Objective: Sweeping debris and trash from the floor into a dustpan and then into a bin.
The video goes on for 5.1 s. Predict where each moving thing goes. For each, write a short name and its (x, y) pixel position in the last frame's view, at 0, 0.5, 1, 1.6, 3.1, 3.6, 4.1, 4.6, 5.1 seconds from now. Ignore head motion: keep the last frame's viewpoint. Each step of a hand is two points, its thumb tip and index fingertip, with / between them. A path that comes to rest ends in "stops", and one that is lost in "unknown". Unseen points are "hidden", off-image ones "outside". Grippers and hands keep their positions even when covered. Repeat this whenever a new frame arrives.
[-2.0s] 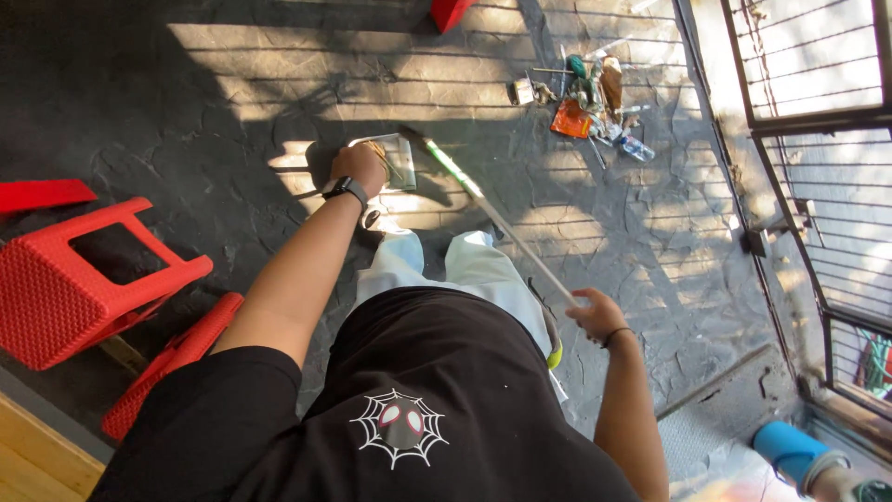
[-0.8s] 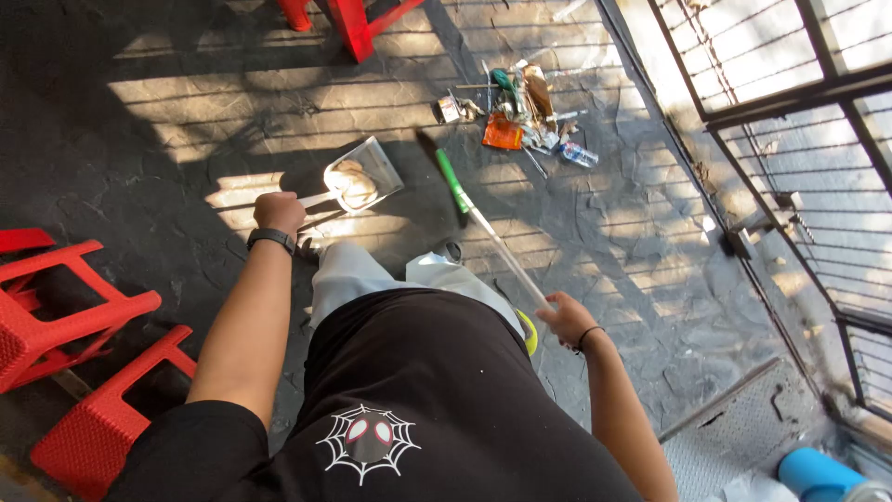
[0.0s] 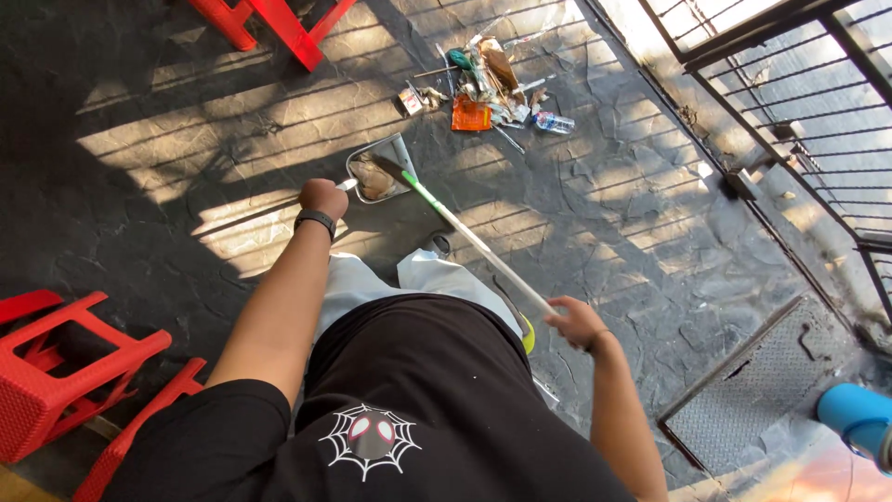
grey long-handled dustpan: (381, 167) (388, 177) (387, 182) (382, 184) (368, 184) (340, 187) (288, 179) (251, 168) (243, 164)
green broom with white handle: (435, 204) (583, 208) (489, 239) (462, 227) (492, 201) (375, 212) (442, 199) (329, 208) (369, 171)
crumpled brownish paper debris: (371, 176) (378, 182) (377, 187) (374, 190) (358, 191) (331, 199) (279, 184) (244, 177) (233, 171)
left hand: (336, 191)/(335, 194) (335, 200)/(332, 199) (334, 198)/(334, 197) (337, 200)/(332, 199) (303, 209)/(303, 210) (300, 214)/(299, 215) (225, 187)/(226, 193) (228, 180)/(225, 184) (225, 183)/(220, 182)
right hand: (547, 322)/(546, 308) (598, 313)/(604, 306) (560, 347)/(563, 332) (513, 313)/(515, 303) (541, 320)/(542, 321) (485, 326)/(481, 313) (469, 294)/(478, 286) (431, 304)/(435, 291) (401, 259)/(409, 252)

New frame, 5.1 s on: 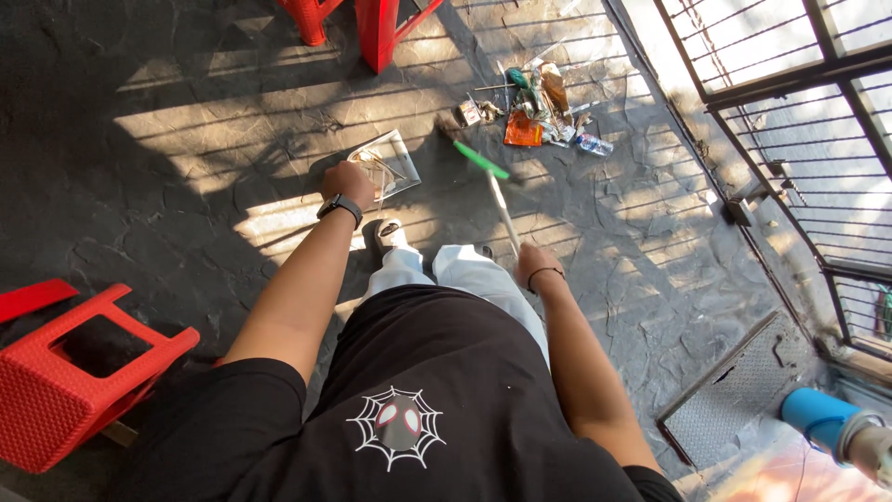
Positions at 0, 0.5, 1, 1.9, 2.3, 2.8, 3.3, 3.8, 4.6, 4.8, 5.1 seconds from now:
grey long-handled dustpan: (385, 166) (381, 161) (400, 161) (435, 157) (417, 173) (409, 176) (390, 187) (380, 183) (400, 182) (415, 181) (464, 180)
green broom with white handle: (493, 181) (449, 201) (513, 181) (512, 171) (515, 146) (476, 184) (487, 176) (466, 197) (434, 221) (506, 222) (663, 264)
crumpled brownish paper debris: (374, 172) (373, 170) (391, 168) (428, 163) (411, 179) (403, 181) (384, 195) (374, 194) (387, 193) (405, 184) (455, 183)
left hand: (366, 183)/(358, 181) (358, 175)/(354, 178) (369, 180)/(364, 183) (414, 179)/(412, 183) (391, 222)/(386, 218) (379, 225)/(374, 216) (360, 224)/(354, 217) (366, 212)/(367, 212) (371, 190)/(371, 185) (362, 199)/(364, 188) (409, 212)/(409, 203)
right hand: (522, 265)/(525, 259) (560, 293)/(556, 277) (561, 251)/(562, 245) (592, 230)/(586, 220) (626, 227)/(618, 215) (584, 239)/(573, 226) (554, 256)/(554, 239) (581, 303)/(580, 287) (540, 326)/(540, 312) (596, 364)/(600, 350) (667, 369)/(673, 366)

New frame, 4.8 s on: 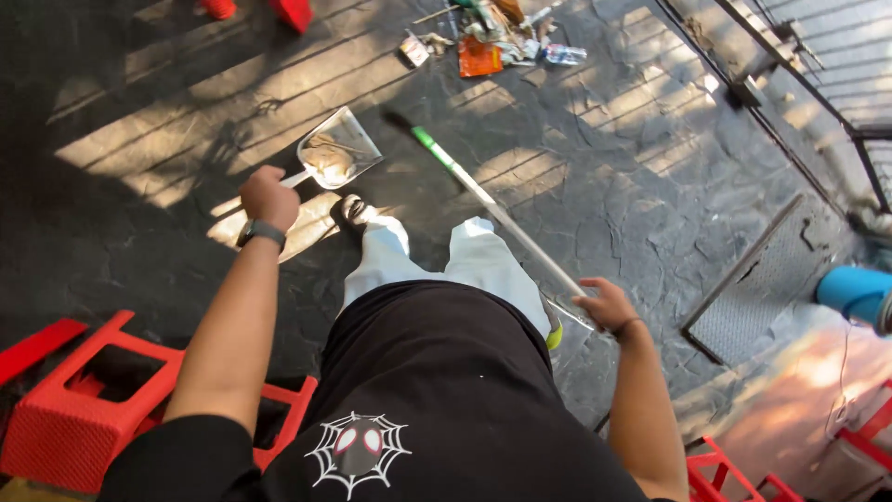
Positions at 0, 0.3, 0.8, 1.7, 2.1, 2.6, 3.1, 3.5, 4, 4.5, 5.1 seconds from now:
grey long-handled dustpan: (337, 149) (390, 135) (477, 138) (439, 150) (401, 157) (411, 187) (392, 205) (335, 237) (274, 259) (175, 295) (142, 307)
green broom with white handle: (454, 169) (643, 175) (658, 199) (529, 178) (565, 250) (456, 231) (535, 240) (509, 271) (342, 267) (393, 236) (255, 264)
crumpled brownish paper debris: (328, 155) (380, 141) (470, 144) (429, 154) (390, 160) (400, 186) (382, 206) (325, 244) (270, 267) (165, 303) (130, 312)
left hand: (284, 182)/(283, 171) (335, 186)/(334, 176) (410, 196)/(409, 187) (382, 166)/(385, 153) (344, 191)/(348, 182) (346, 194)/(352, 184) (291, 207)/(295, 200) (256, 274)/(256, 266) (211, 294)/(210, 284) (130, 323)/(132, 310) (96, 338)/(99, 323)
right hand: (574, 300)/(578, 284) (659, 287)/(667, 283) (653, 272)/(655, 275) (607, 320)/(611, 314) (539, 330)/(543, 333) (476, 349)/(475, 353) (552, 364)/(557, 367) (495, 358)/(500, 362) (430, 343)/(435, 338) (431, 340)/(442, 339) (388, 362)/(392, 357)

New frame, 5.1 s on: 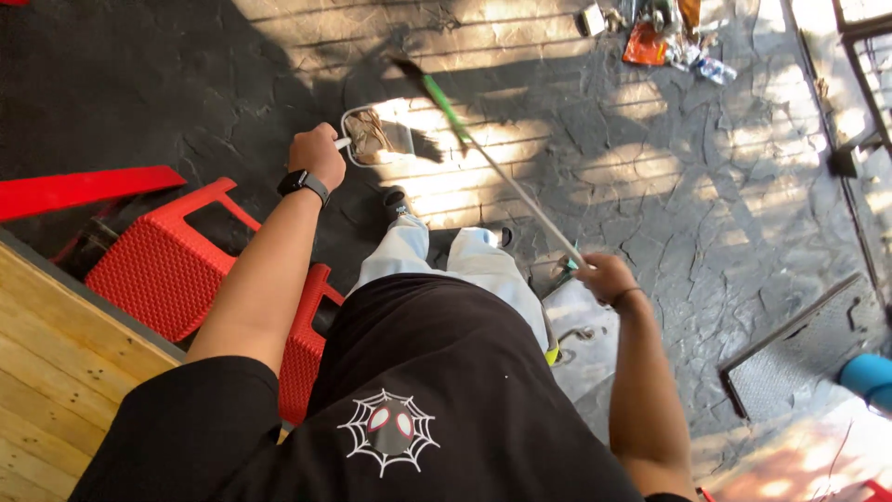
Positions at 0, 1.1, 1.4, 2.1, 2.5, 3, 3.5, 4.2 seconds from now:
grey long-handled dustpan: (378, 134) (309, 143) (314, 128) (330, 127) (275, 87) (178, 27) (141, 2) outside
green broom with white handle: (467, 139) (470, 96) (540, 32) (411, 97) outside outside outside outside
crumpled brownish paper debris: (365, 135) (304, 151) (308, 137) (322, 133) (270, 100) (178, 45) (141, 18) outside
left hand: (329, 147)/(332, 136) (281, 158)/(272, 156) (284, 168)/(284, 169) (275, 192)/(274, 191) (227, 203)/(221, 198) (191, 124)/(191, 124) (179, 79)/(160, 88) outside
right hand: (572, 270)/(572, 268) (571, 211)/(574, 197) (550, 146)/(562, 155) (544, 105)/(539, 102) outside outside outside outside

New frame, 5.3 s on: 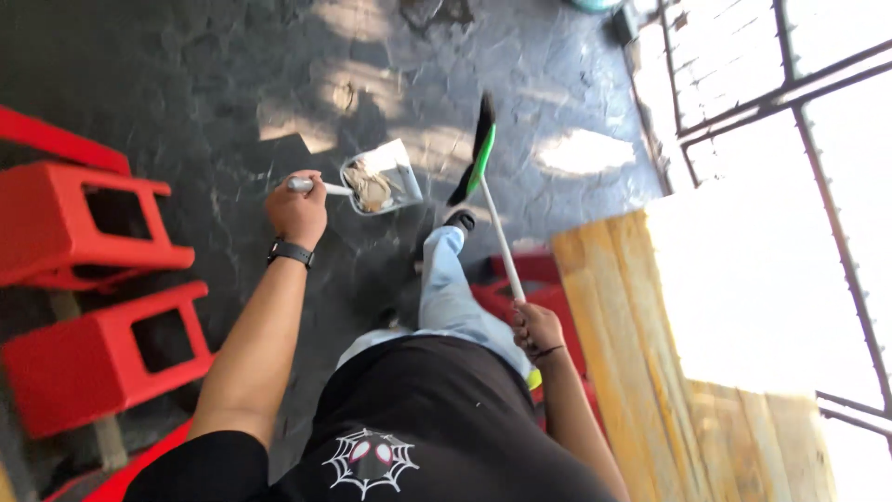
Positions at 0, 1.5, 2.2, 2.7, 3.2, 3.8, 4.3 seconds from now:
grey long-handled dustpan: (381, 179) outside outside outside outside (545, 78) (464, 236)
green broom with white handle: (482, 179) (671, 11) (705, 14) (660, 51) (549, 139) (379, 212) (353, 302)
crumpled brownish paper debris: (367, 184) hidden outside outside outside hidden hidden
left hand: (319, 176)/(318, 175) outside outside outside outside (549, 80)/(559, 90) (493, 226)/(503, 227)
right hand: (521, 304)/(515, 308) (632, 88)/(626, 91) (689, 68)/(688, 76) (602, 124)/(598, 125) (427, 118)/(410, 112) (299, 128)/(287, 130) (279, 192)/(265, 175)

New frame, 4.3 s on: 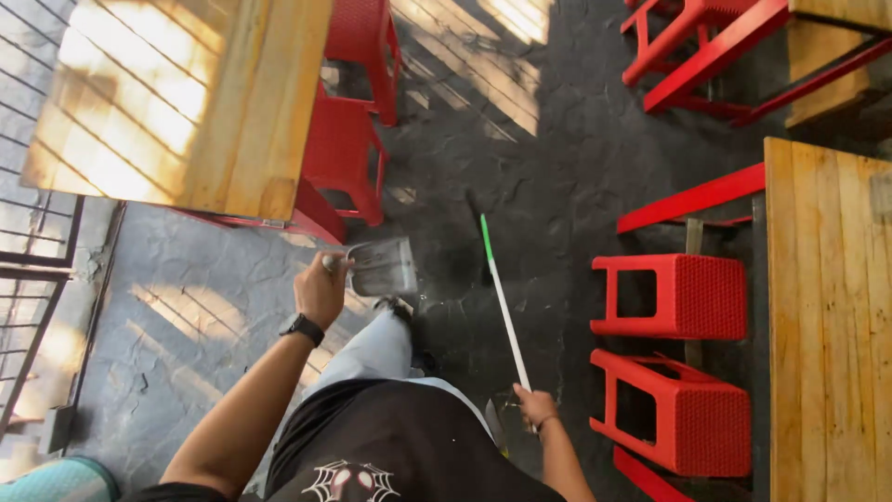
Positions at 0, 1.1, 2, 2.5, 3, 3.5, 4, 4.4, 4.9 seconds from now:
grey long-handled dustpan: (381, 266) (458, 56) outside outside outside outside outside outside outside
green broom with white handle: (492, 264) (573, 110) outside outside outside outside outside outside outside
left hand: (349, 263)/(339, 259) (443, 68)/(436, 70) outside outside outside outside outside outside outside
right hand: (515, 386)/(521, 406) (611, 195)/(614, 208) outside outside outside outside outside outside outside

